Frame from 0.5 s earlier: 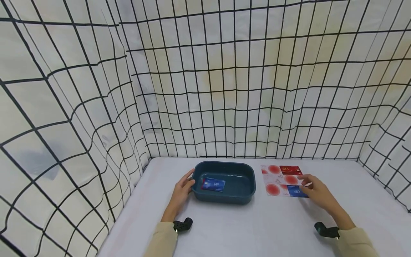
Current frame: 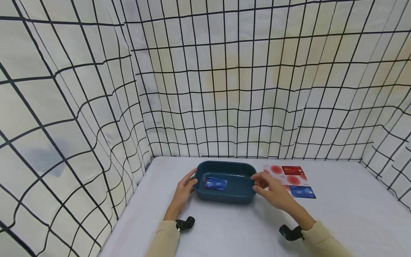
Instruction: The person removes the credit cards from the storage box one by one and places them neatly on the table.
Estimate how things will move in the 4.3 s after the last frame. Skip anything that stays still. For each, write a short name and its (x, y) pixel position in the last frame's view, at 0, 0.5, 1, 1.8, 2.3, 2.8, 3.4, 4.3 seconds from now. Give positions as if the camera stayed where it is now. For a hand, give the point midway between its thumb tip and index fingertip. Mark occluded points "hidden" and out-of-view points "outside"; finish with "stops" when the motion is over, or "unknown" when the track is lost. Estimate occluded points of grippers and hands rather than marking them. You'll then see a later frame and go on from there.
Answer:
right hand: (244, 182) (215, 178) (212, 182) (214, 185) (214, 184) (214, 184) (213, 181) (214, 176)

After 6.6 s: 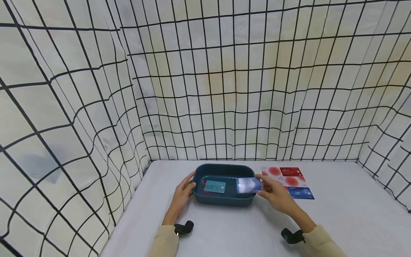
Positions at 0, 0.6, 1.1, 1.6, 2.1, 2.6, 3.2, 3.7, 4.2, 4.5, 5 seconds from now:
blue VIP card: (249, 185) (262, 189) (270, 191) (276, 198) (280, 202) stops
right hand: (248, 183) (259, 187) (269, 190) (274, 196) (277, 200) (279, 202) stops

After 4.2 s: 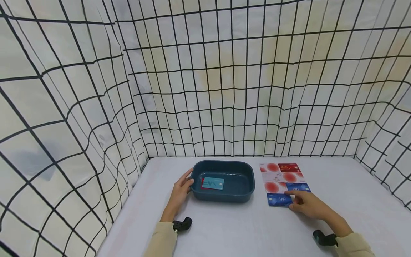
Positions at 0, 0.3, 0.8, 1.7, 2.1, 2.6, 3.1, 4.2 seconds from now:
right hand: (277, 200) (277, 200) (278, 200) (278, 198) (269, 188) (237, 179) (218, 177) (211, 181)

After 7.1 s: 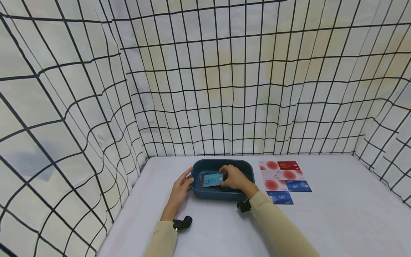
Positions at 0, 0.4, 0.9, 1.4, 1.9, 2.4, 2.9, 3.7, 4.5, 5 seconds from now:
teal VIP card: (213, 180) (213, 180) (213, 175) (218, 168) (238, 174) (259, 179) (273, 184) (291, 190) (299, 195) (303, 197)
right hand: (211, 179) (211, 179) (211, 172) (217, 167) (237, 171) (257, 177) (272, 182) (289, 188) (297, 193) (301, 194)

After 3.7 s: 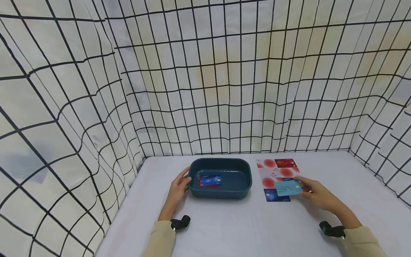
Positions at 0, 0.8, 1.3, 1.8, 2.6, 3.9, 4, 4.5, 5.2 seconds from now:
teal VIP card: (288, 188) (296, 193) (299, 194) stops
right hand: (286, 186) (294, 190) (298, 192) (300, 192) (300, 194) (299, 194) (300, 194) (299, 194) (294, 188)

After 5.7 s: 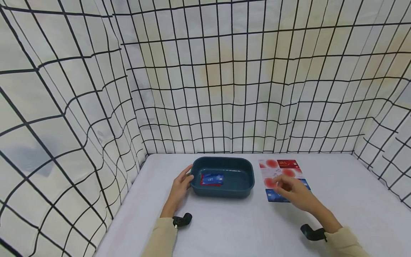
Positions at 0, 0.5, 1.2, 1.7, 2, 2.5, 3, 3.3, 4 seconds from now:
right hand: (264, 186) (223, 177) (208, 175) (210, 179) (210, 180) (210, 179) (210, 176) stops

